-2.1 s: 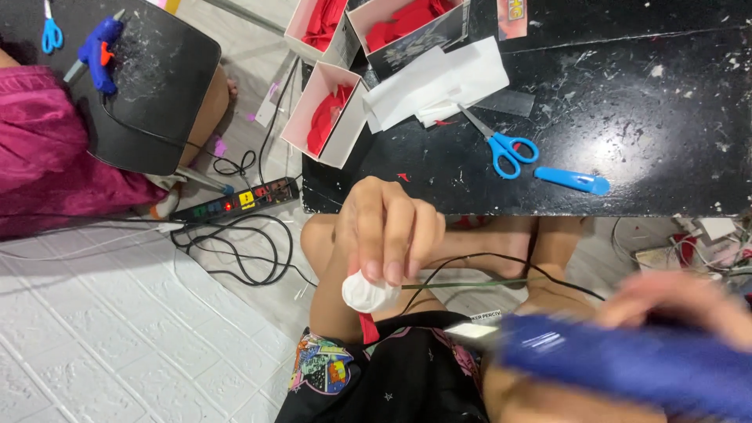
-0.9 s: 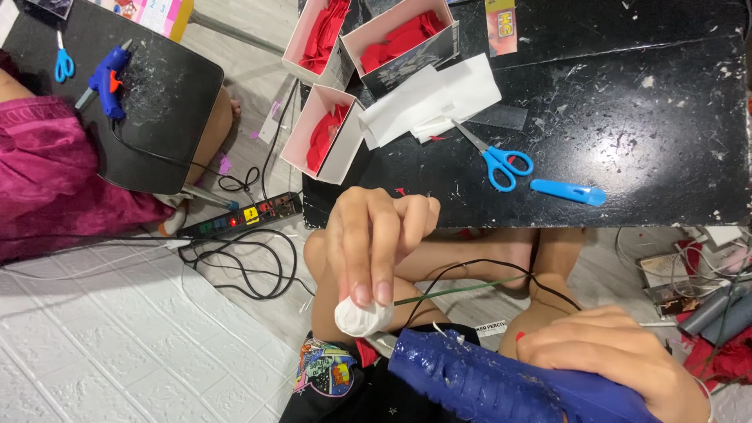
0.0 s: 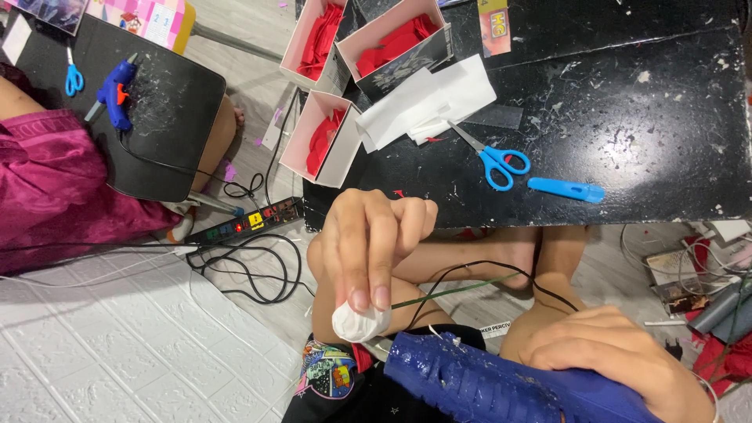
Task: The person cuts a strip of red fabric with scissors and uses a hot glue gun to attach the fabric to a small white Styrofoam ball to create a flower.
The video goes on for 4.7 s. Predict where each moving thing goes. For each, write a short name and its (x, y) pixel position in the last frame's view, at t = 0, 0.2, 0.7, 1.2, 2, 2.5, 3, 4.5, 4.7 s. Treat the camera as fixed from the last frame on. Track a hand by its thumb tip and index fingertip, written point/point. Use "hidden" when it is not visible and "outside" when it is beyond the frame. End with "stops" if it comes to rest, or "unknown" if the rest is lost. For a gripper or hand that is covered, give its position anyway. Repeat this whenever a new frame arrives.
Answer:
large blue hot glue gun: (517, 390) (517, 390) (519, 393) (515, 401) (728, 142) (722, 130) outside stops
white foam ball on green stem: (361, 320) (361, 319) (360, 320) (357, 312) (377, 244) (407, 338) outside (396, 404) (388, 408)
red fabric strip: (362, 357) (362, 357) (360, 358) (350, 350) (378, 275) (434, 375) outside outside outside
left hand: (342, 308)/(357, 302) (343, 308)/(358, 303) (339, 309)/(356, 302) (337, 302)/(354, 295) (359, 265)/(373, 226) (403, 365)/(398, 315) outside outside/(383, 416) outside/(376, 407)
right hand: (587, 414)/(534, 369) (583, 409)/(540, 367) (584, 404)/(538, 365) outside/(541, 375) (730, 189)/(717, 179) (729, 142)/outside (508, 422)/outside outside outside

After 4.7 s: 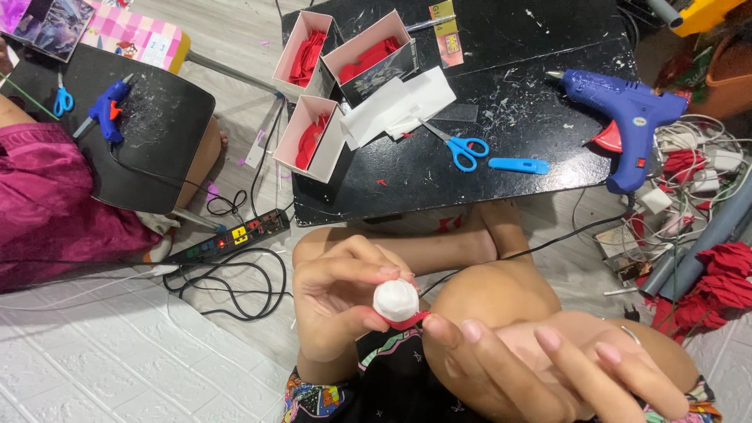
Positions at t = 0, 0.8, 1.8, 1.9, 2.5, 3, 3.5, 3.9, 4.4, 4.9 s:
white foam ball on green stem: (396, 301) (397, 290) (382, 312) (381, 317) (385, 329) (399, 328) (406, 306) (403, 312) (411, 309) (412, 298)
red fabric strip: (411, 321) (411, 311) (392, 337) (390, 343) (392, 355) (408, 353) (419, 328) (416, 334) (422, 331) (421, 320)
left hand: (381, 320)/(390, 274) (377, 299)/(397, 265) (359, 307)/(388, 291) (357, 308)/(388, 298) (363, 316)/(392, 317) (375, 322)/(404, 312) (379, 310)/(407, 283) (377, 313)/(405, 289) (386, 313)/(414, 286) (387, 305)/(412, 277)
right hand: (437, 351)/(464, 329) (425, 342)/(447, 311) (385, 350)/(445, 332) (399, 360)/(428, 344) (431, 402)/(396, 356) (441, 402)/(412, 348) (437, 396)/(427, 337) (438, 395)/(426, 344) (446, 381)/(430, 338) (440, 368)/(436, 326)

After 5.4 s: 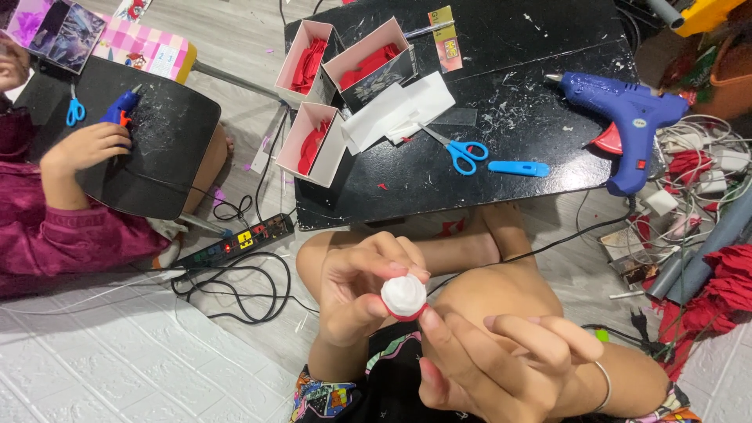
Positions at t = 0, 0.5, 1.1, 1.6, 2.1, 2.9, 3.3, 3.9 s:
white foam ball on green stem: (403, 295) (403, 309) (411, 315) (419, 309) (411, 294) (402, 291) (390, 300) (378, 173)
red fabric strip: (414, 316) (417, 330) (436, 321) (442, 300) (449, 305) (438, 271) (436, 270) (401, 179)
left hand: (379, 305)/(401, 273) (381, 318)/(402, 290) (404, 341)/(398, 299) (406, 331)/(404, 300) (414, 319)/(397, 277) (411, 312)/(382, 277) (398, 323)/(370, 286) (372, 182)/(369, 160)
right hand: (432, 363)/(427, 320) (435, 375)/(427, 332) (489, 356)/(470, 341) (416, 351)/(457, 311) (459, 320)/(460, 305) (430, 296)/(452, 262) (450, 270)/(456, 211) (470, 168)/(476, 156)

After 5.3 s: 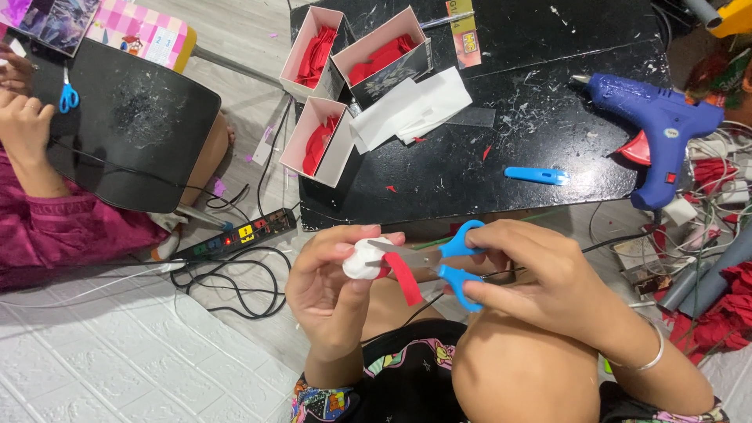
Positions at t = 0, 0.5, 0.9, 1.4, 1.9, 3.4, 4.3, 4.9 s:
white foam ball on green stem: (365, 260) (372, 230) (253, 201) (316, 312) (203, 271) outside outside outside
blue-handled scissors: (441, 261) (446, 238) (496, 161) stops
red fabric strip: (404, 280) (466, 170) stops
left hand: (361, 276)/(352, 252) (365, 244)/(359, 216) (249, 213)/(244, 180) (313, 316)/(317, 301) (198, 292)/(201, 263) outside outside outside
right hand: (463, 284)/(470, 245) (471, 258)/(472, 232) (508, 176)/(515, 161) (462, 197)/(458, 178) (425, 248)/(414, 231) outside outside outside

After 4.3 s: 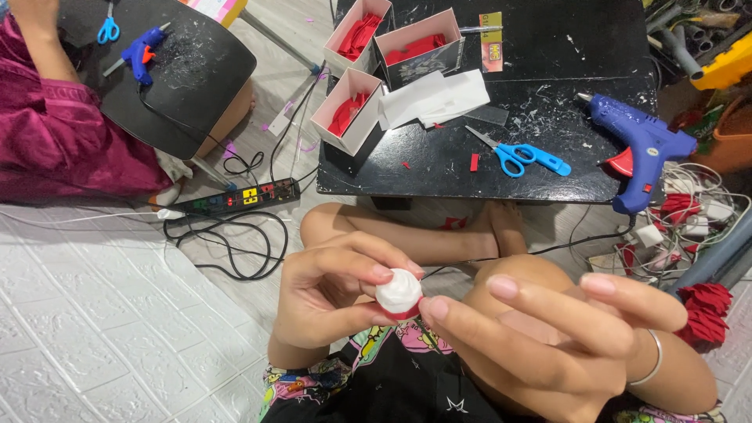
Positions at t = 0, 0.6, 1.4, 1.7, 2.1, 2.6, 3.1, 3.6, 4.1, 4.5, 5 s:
white foam ball on green stem: (398, 291) (403, 285) (406, 296) (406, 294) (402, 294) (420, 294) (397, 296) (369, 134) (437, 163) (450, 166) (459, 156)
red fabric strip: (475, 162) (475, 162) (475, 162) (475, 162) (475, 162) (475, 162) (475, 162) (475, 162) (477, 177) (486, 184) (472, 188)
left hand: (392, 319)/(387, 276) (399, 318)/(391, 272) (406, 323)/(395, 277) (407, 324)/(398, 275) (408, 323)/(392, 275) (426, 319)/(410, 272) (400, 345)/(386, 279) (376, 152)/(365, 130) (438, 173)/(436, 154) (451, 178)/(449, 157) (483, 175)/(478, 153)
right hand: (517, 348)/(449, 330) (450, 327)/(440, 298) (442, 332)/(441, 295) (444, 335)/(442, 305) (494, 342)/(434, 328) (493, 375)/(437, 307) (476, 342)/(429, 317) (515, 138)/(519, 133) (480, 166)/(479, 159) (486, 165)/(488, 161) (490, 167)/(487, 164)

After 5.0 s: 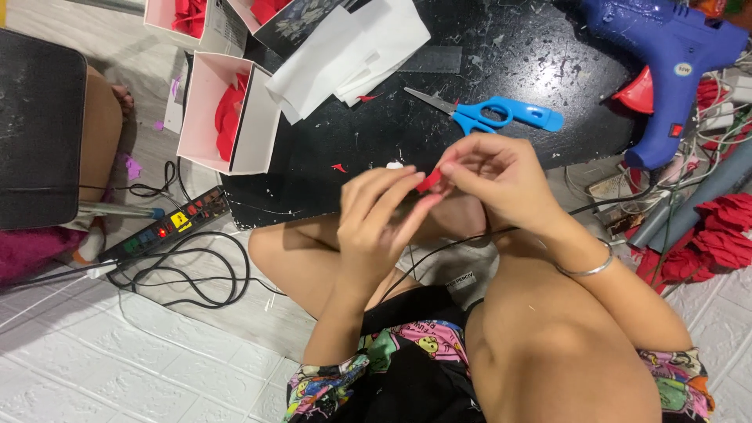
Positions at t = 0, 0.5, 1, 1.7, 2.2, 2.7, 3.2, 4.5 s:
red fabric strip: (430, 180) (434, 182) (448, 161) (444, 157) (451, 170) (459, 165) stops
left hand: (436, 198)/(420, 175) (426, 198)/(424, 181) (431, 185)/(443, 178) (421, 178)/(425, 161) (445, 177)/(450, 166) (448, 176)/(456, 163) (448, 179)/(456, 167) (284, 290)/(276, 285)
right hand: (444, 170)/(440, 164) (443, 185)/(437, 173) (457, 174)/(443, 162) (453, 157)/(456, 156) (462, 175)/(461, 175) (464, 173)/(461, 174) (460, 175)/(461, 174) (468, 169)/(474, 174)

